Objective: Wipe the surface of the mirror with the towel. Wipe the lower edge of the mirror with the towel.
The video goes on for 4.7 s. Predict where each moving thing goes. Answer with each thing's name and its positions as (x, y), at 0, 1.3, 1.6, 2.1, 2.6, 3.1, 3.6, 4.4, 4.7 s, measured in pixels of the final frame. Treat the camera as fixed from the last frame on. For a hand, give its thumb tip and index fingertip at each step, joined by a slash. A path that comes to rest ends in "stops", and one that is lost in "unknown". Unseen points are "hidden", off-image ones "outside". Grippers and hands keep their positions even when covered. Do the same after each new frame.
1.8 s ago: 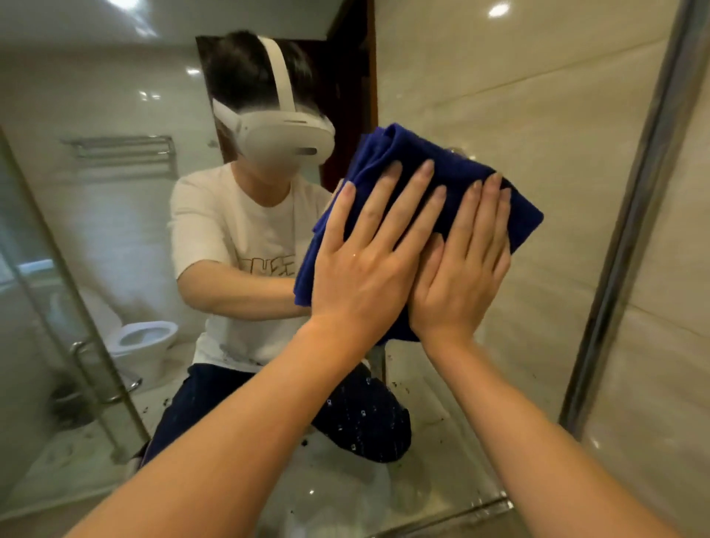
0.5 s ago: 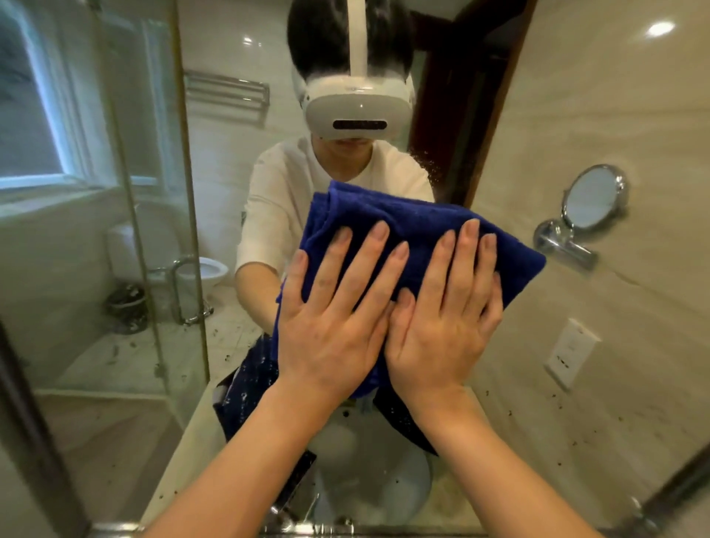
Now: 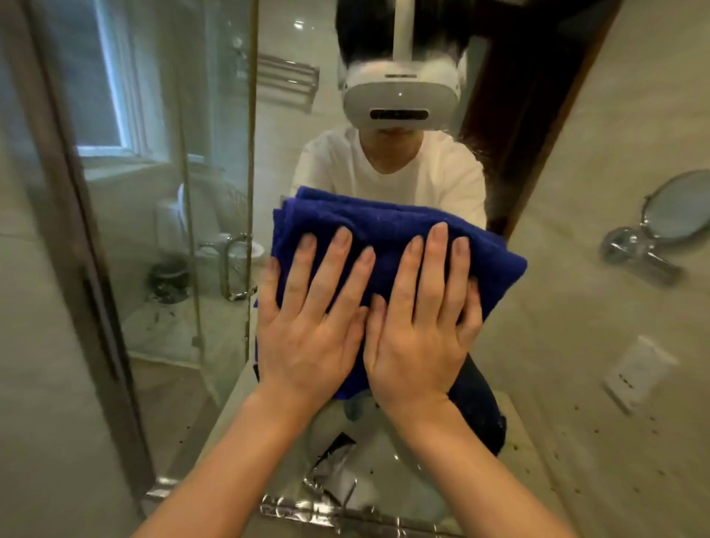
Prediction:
blue towel: (383, 283) (167, 285) (167, 282) (175, 318) (182, 300) (237, 325) (240, 342) (514, 374) (519, 383)
left hand: (359, 298)/(356, 246) (148, 294)/(136, 243) (177, 284)/(133, 233) (146, 280)/(149, 316) (151, 232)/(161, 278) (214, 286)/(219, 309) (221, 308)/(226, 320) (483, 344)/(490, 366) (485, 349)/(493, 365)
right hand: (386, 287)/(428, 241) (191, 294)/(190, 237) (171, 292)/(175, 284) (212, 273)/(194, 309) (214, 230)/(203, 274) (263, 294)/(250, 327) (246, 291)/(273, 323) (539, 343)/(537, 356) (578, 360)/(545, 357)

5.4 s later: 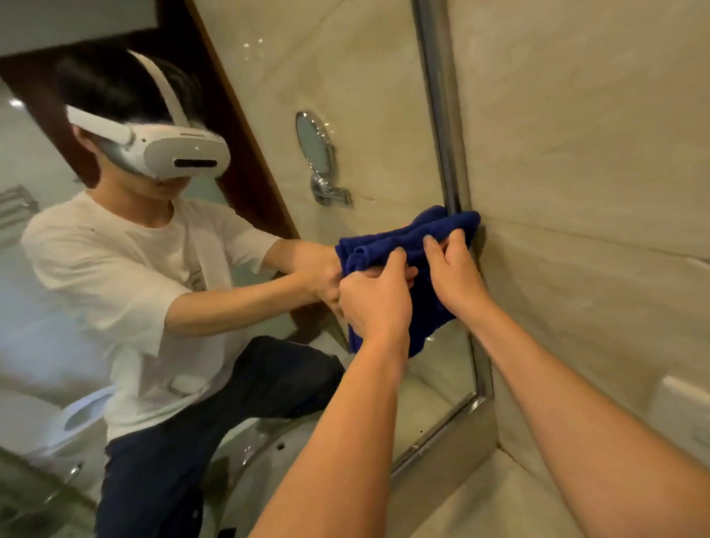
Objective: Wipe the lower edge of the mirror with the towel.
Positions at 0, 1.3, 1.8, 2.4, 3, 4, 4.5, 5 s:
blue towel: (413, 277) (347, 346) (385, 316) (164, 477) outside outside outside outside
left hand: (396, 253)/(412, 258) (330, 339)/(345, 344) (357, 311)/(375, 320) (125, 472)/(143, 485) outside outside outside outside
right hand: (426, 238)/(432, 244) (353, 310)/(362, 306) (386, 279)/(396, 285) (169, 427)/(189, 428) outside outside outside outside

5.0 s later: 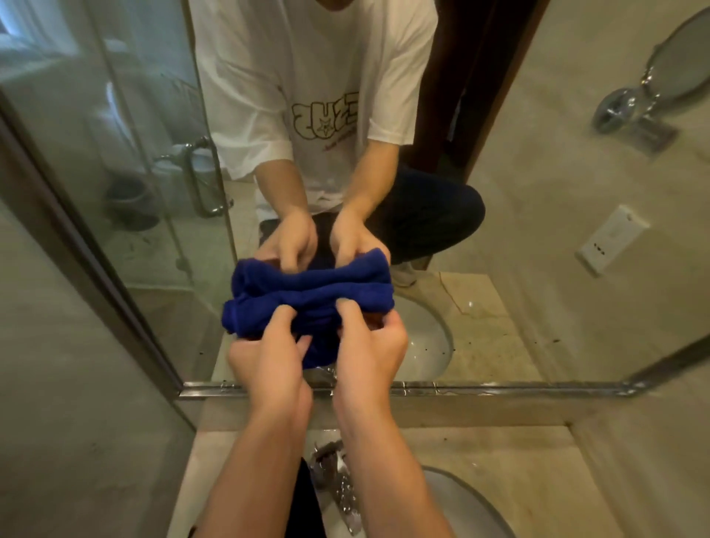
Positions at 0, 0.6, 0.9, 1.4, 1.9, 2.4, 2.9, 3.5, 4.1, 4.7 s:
blue towel: (311, 316) (259, 324) (380, 318) (557, 307) (709, 309) outside (667, 329) (701, 336) (562, 340) (529, 340)
left hand: (290, 308)/(275, 301) (235, 313)/(217, 304) (356, 310)/(337, 299) (538, 306)/(502, 288) outside/(693, 296) outside (662, 332)/(637, 321) (700, 337)/(699, 342) (555, 337)/(543, 332) (519, 336)/(509, 335)
right hand: (339, 299)/(351, 295) (289, 309)/(302, 300) (412, 302)/(417, 293) (596, 292)/(590, 289) outside outside (698, 317)/outside outside (593, 333)/(586, 323) (566, 336)/(564, 331)

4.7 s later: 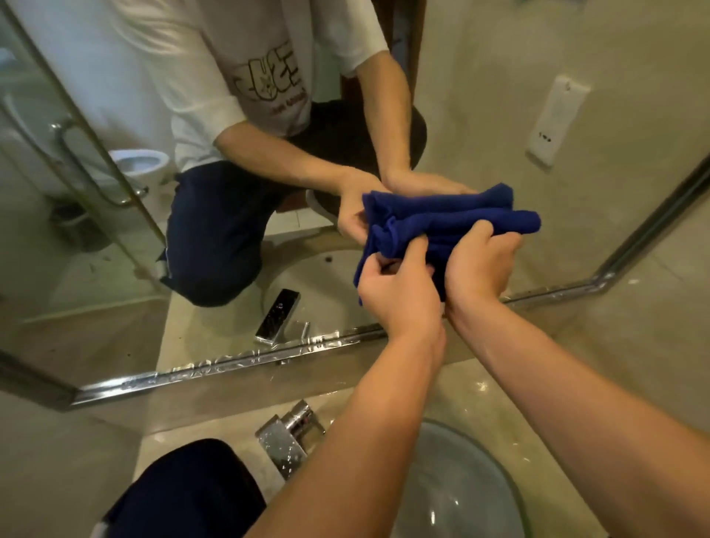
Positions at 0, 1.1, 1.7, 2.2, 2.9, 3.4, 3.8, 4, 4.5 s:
blue towel: (442, 242) (199, 301) outside (55, 351) (133, 342) (98, 347) (105, 348) (185, 331) (341, 291)
left hand: (423, 238)/(412, 240) (160, 296)/(143, 290) outside (15, 353)/(11, 353) (107, 341)/(91, 337) (68, 346)/(46, 334) (77, 348)/(65, 348) (160, 329)/(149, 324) (314, 293)/(299, 283)
right hand: (486, 226)/(488, 223) (233, 281)/(257, 273) (3, 306)/(27, 320) (64, 331)/(74, 340) (151, 322)/(162, 330) (105, 324)/(138, 320) (131, 331)/(138, 319) (211, 311)/(214, 302) (368, 274)/(368, 265)

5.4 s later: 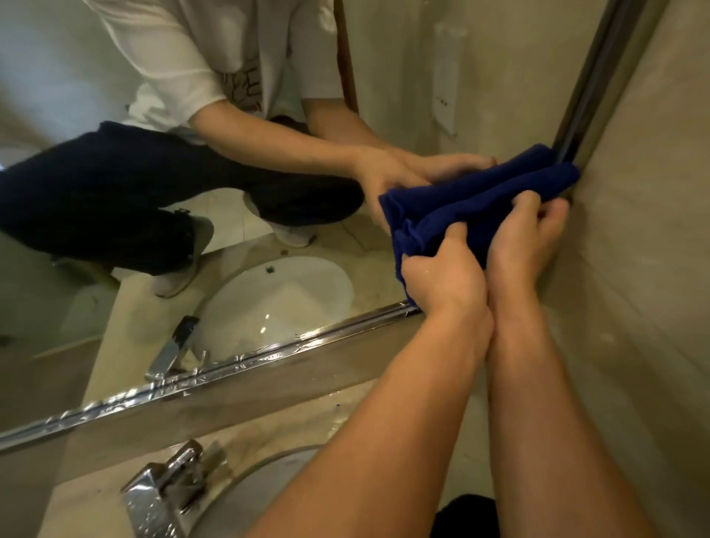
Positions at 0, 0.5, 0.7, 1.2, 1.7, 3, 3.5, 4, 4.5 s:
blue towel: (479, 222) (437, 225) (487, 205) (390, 250) (135, 346) outside (23, 388) (276, 289) (431, 239)
left hand: (464, 213)/(430, 221) (413, 231)/(406, 226) (474, 212)/(452, 215) (369, 260)/(357, 258) (89, 349)/(87, 339) outside outside/(1, 384) (233, 283)/(236, 279) (398, 222)/(388, 235)
right hand: (526, 196)/(527, 198) (472, 196)/(480, 192) (521, 194)/(529, 192) (437, 240)/(438, 237) (173, 321)/(183, 310) outside (38, 360)/(49, 368) (317, 255)/(321, 270) (471, 205)/(485, 200)

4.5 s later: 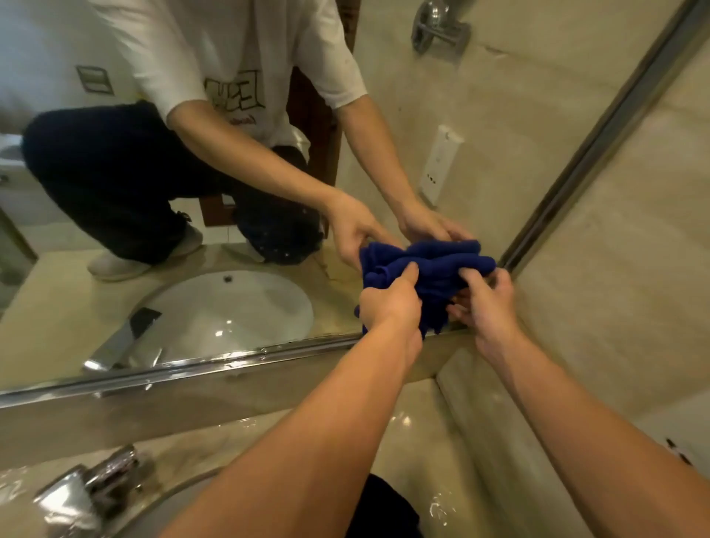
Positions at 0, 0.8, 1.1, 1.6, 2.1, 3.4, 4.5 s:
blue towel: (430, 283) (363, 337) (274, 353) (99, 380) outside outside outside
left hand: (414, 265)/(397, 273) (312, 294)/(293, 316) (223, 333)/(234, 318) outside/(41, 318) outside outside outside
right hand: (464, 265)/(471, 264) (394, 298)/(395, 287) (317, 298)/(302, 286) (150, 336)/(182, 293) (99, 197)/(81, 112) outside outside

